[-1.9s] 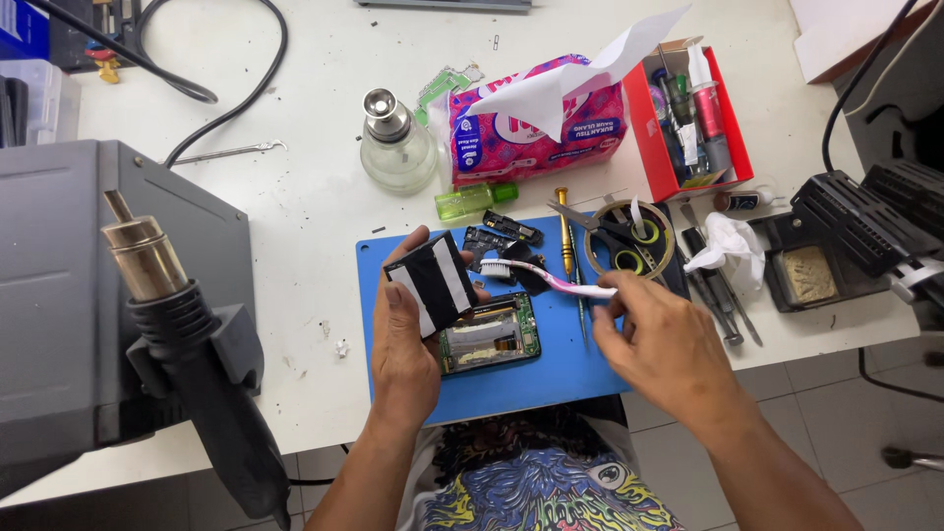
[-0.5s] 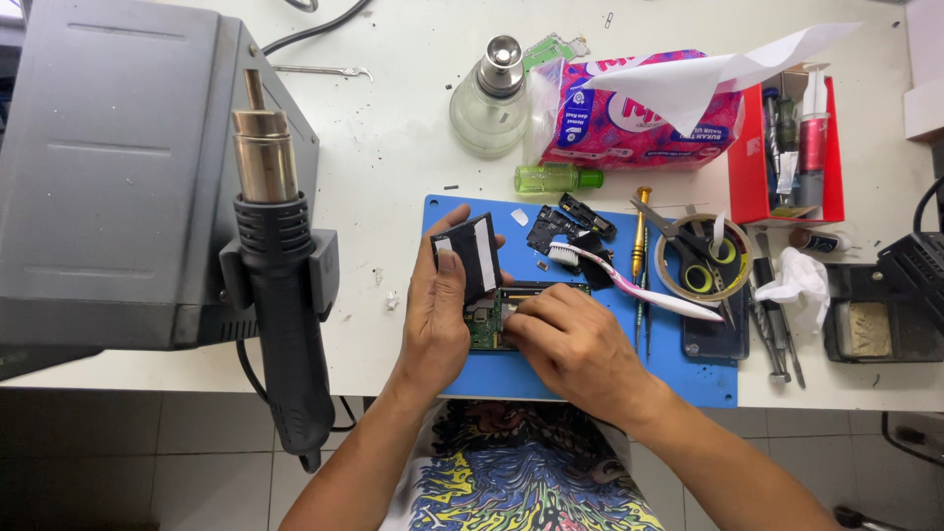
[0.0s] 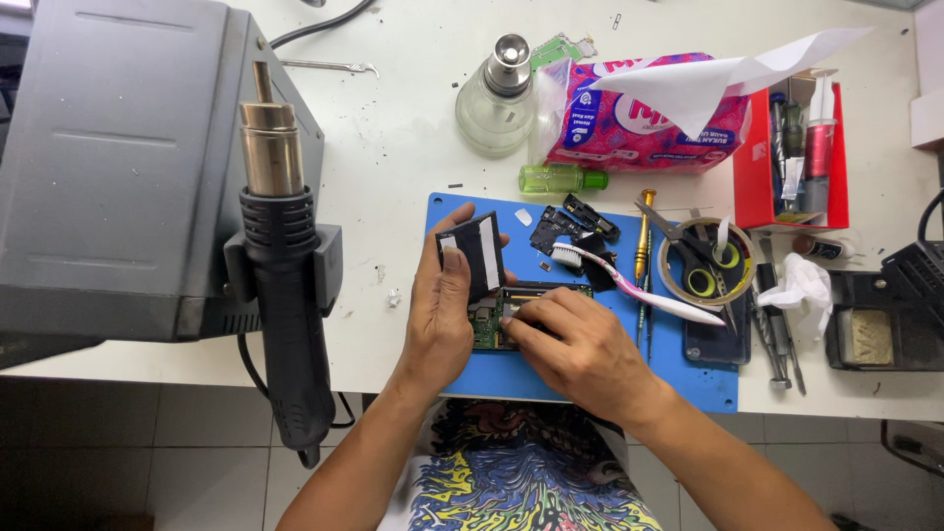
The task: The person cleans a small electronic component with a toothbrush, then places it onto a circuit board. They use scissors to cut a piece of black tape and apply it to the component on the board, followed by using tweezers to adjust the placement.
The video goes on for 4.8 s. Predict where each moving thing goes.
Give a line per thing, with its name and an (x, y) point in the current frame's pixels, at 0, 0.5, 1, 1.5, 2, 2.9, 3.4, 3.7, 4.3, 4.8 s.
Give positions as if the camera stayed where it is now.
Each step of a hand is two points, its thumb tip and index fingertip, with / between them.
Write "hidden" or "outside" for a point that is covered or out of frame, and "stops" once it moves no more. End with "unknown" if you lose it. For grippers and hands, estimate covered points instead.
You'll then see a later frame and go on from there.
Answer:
black phone battery with white strips: (472, 257) (473, 254) (469, 253) (480, 222) (478, 238) stops
left hand: (448, 255)/(471, 210) (452, 254)/(474, 210) (445, 254)/(471, 209) (460, 217)/(464, 189) (468, 246)/(463, 215) (473, 349)/(497, 327) (468, 342)/(496, 327) (476, 345)/(496, 328) (464, 339)/(488, 333) (473, 338)/(490, 336)

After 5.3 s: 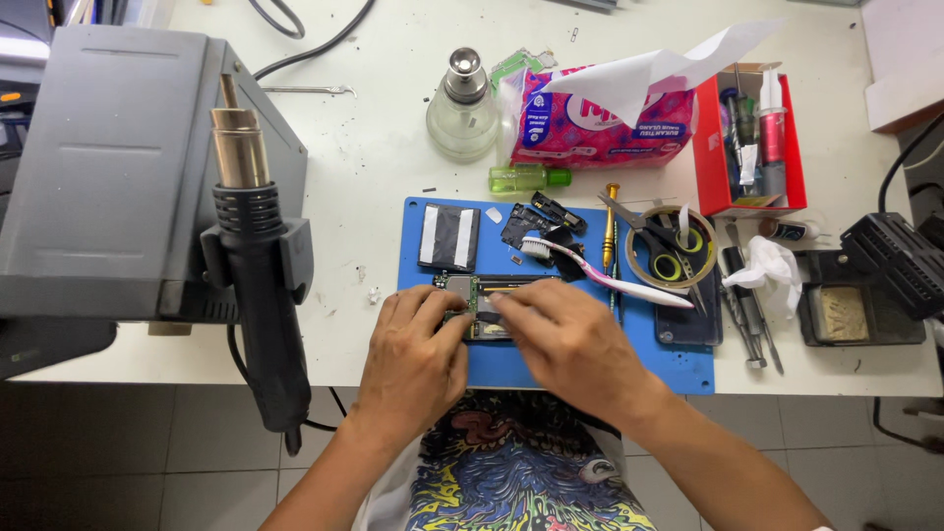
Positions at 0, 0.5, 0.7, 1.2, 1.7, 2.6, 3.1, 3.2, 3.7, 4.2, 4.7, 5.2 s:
pink and white toothbrush: (600, 276) (591, 278) (600, 282) (603, 274) (541, 239) stops
small thin flex component: hidden hidden hidden hidden hidden (561, 241) (527, 268) (521, 267) stops
left hand: (450, 333)/(469, 322) (500, 295)/(517, 270) (510, 284)/(519, 262) (525, 277)/(529, 257) (502, 277)/(511, 256) (498, 263)/(510, 229) (515, 256)/(531, 246) (510, 257)/(522, 250) (509, 274)/(516, 259) (494, 269)/(504, 266) (494, 275)/(506, 268) (503, 278)/(508, 240)
right hand: (514, 312)/(497, 302) (592, 264)/(587, 258) (604, 262)/(602, 252) (611, 265)/(612, 258) (574, 260)/(566, 257) (581, 245)/(575, 255) (537, 283)/(529, 273) (531, 288)/(521, 270) (528, 293)/(523, 276) (533, 280)/(525, 262) (533, 284)/(532, 259) (535, 279)/(532, 257)

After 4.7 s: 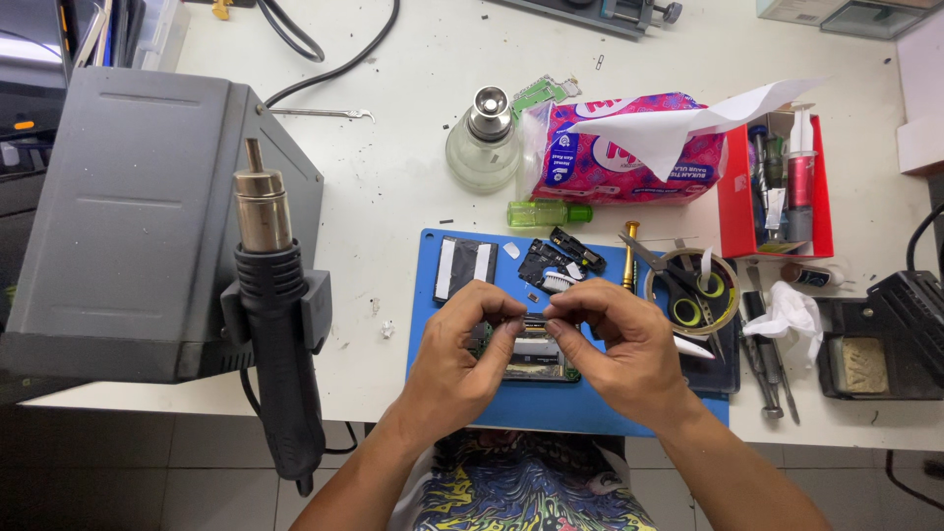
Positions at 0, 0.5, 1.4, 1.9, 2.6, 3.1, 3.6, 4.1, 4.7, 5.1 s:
pink and white toothbrush: (561, 282) (561, 282) (561, 282) (561, 282) (621, 306) (653, 303) (646, 295) (632, 291) (659, 324) (659, 324)
black and green scissors: (679, 282) (679, 282) (679, 282) (679, 282) (679, 282) (679, 282) (679, 282) (679, 282) (679, 282) (698, 282)
small thin flex component: (535, 316) (540, 317) (559, 314) (546, 299) stops
left hand: (513, 320)/(526, 314) (522, 325)/(528, 286) (544, 318)/(552, 312) (472, 276)/(473, 261) (526, 288)/(528, 271) (545, 282)/(543, 276) (558, 284)/(562, 280) (571, 312)/(563, 301) (587, 314)/(589, 296) (605, 324)/(609, 302)
right hand: (550, 327)/(551, 303) (553, 323)/(552, 303) (571, 321)/(564, 314) (571, 306)/(561, 307) (613, 309)/(613, 303) (636, 309)/(635, 291) (622, 300)/(628, 272) (608, 315)/(613, 280) (685, 334)/(685, 324) (712, 326)/(709, 325)

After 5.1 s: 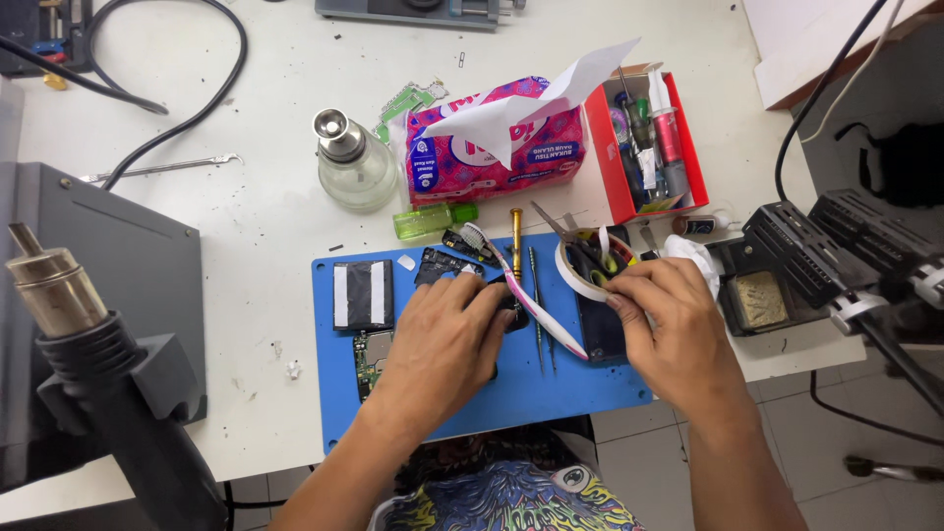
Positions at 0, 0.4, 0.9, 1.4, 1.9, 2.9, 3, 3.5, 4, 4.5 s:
black and green scissors: (583, 254) (589, 265) (590, 291) (586, 288) (631, 302) (556, 310) (555, 309) (559, 315) stops
roll of tape: (596, 264) (586, 282) (567, 267) (531, 243) (519, 229) (502, 262) stops
left hand: (505, 315)/(505, 292) (567, 327)/(568, 292) (539, 292)/(534, 280) (525, 280)/(511, 273) (502, 267)/(497, 276) (495, 311)/(505, 287) (497, 313)/(504, 289) (493, 314)/(506, 288) stops
right hand: (608, 293)/(606, 292) (600, 313)/(594, 314) (605, 296)/(600, 269) (599, 305)/(591, 266) (628, 328)/(613, 276) (577, 344)/(565, 275) (577, 344)/(565, 275) (561, 369)/(550, 283) (563, 377)/(549, 288) (568, 368)/(553, 292)

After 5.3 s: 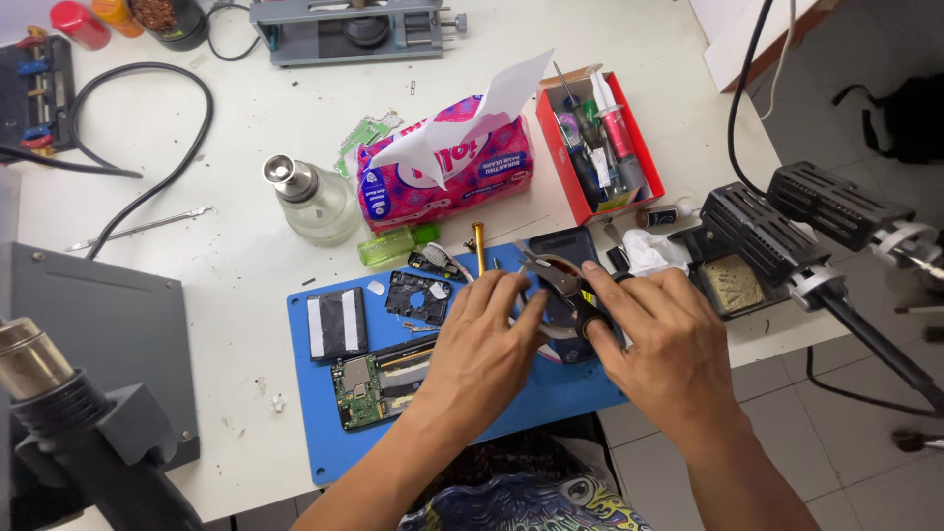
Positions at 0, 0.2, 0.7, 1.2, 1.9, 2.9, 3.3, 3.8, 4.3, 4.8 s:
black and green scissors: (566, 289) (570, 290) (548, 314) (541, 316) (561, 299) stops
roll of tape: (558, 295) (550, 300) (550, 300) (550, 300) (596, 280) (600, 288) stops
small cut piece of tape: hidden (502, 320) (475, 310) (440, 297) (437, 301) (439, 328) (439, 338) (458, 318) (461, 309) (464, 309)
left hand: (533, 327)/(541, 290) (541, 327)/(522, 321) (480, 300)/(482, 304) (432, 305)/(430, 304) (432, 308)/(437, 303) (440, 357)/(432, 324) (440, 355)/(415, 291) (416, 331)/(424, 307) (420, 329)/(421, 331) (424, 326)/(428, 331)
right hand: (599, 310)/(584, 266) (592, 312)/(579, 264) (567, 316)/(544, 285) (566, 351)/(555, 301) (588, 331)/(579, 296) (478, 352)/(461, 325) (449, 349)/(440, 338) (465, 316)/(460, 319) (470, 315)/(465, 309) (479, 308)/(469, 307)

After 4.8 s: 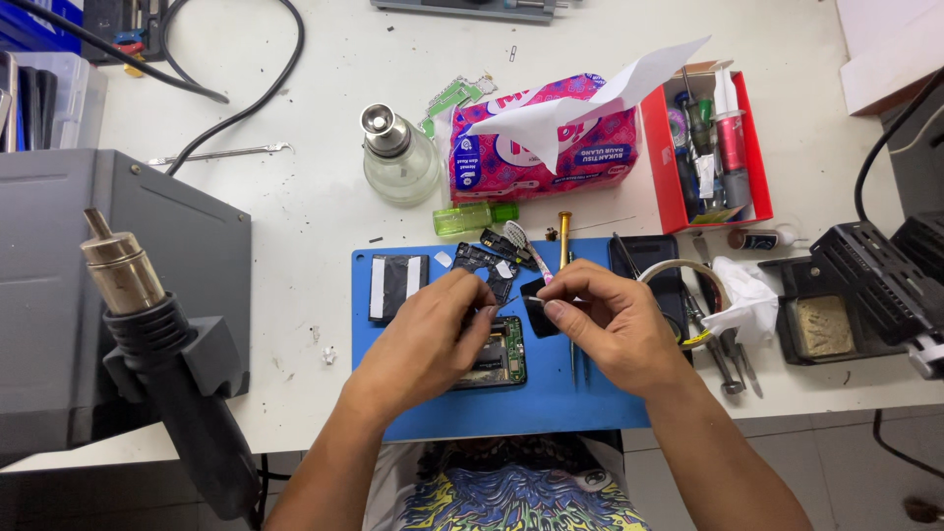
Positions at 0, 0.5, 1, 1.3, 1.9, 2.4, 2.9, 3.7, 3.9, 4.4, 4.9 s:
small cut piece of tape: (535, 299) (527, 301) (519, 309) (517, 308) (513, 306) (511, 311) (512, 308) (508, 303) stops
left hand: (490, 308)/(492, 315) (485, 308)/(507, 307) (487, 313)/(513, 314) (503, 325)/(512, 316) (501, 314)/(506, 316) (501, 316)/(505, 325) (498, 311)/(503, 316) (493, 311)/(503, 309) stops
right hand: (552, 302)/(541, 299) (543, 297)/(534, 300) (530, 307)/(525, 307) (530, 304)/(523, 309) (522, 304)/(519, 303) (516, 311)/(513, 308) (527, 307)/(511, 304) (520, 304)/(517, 298) stops

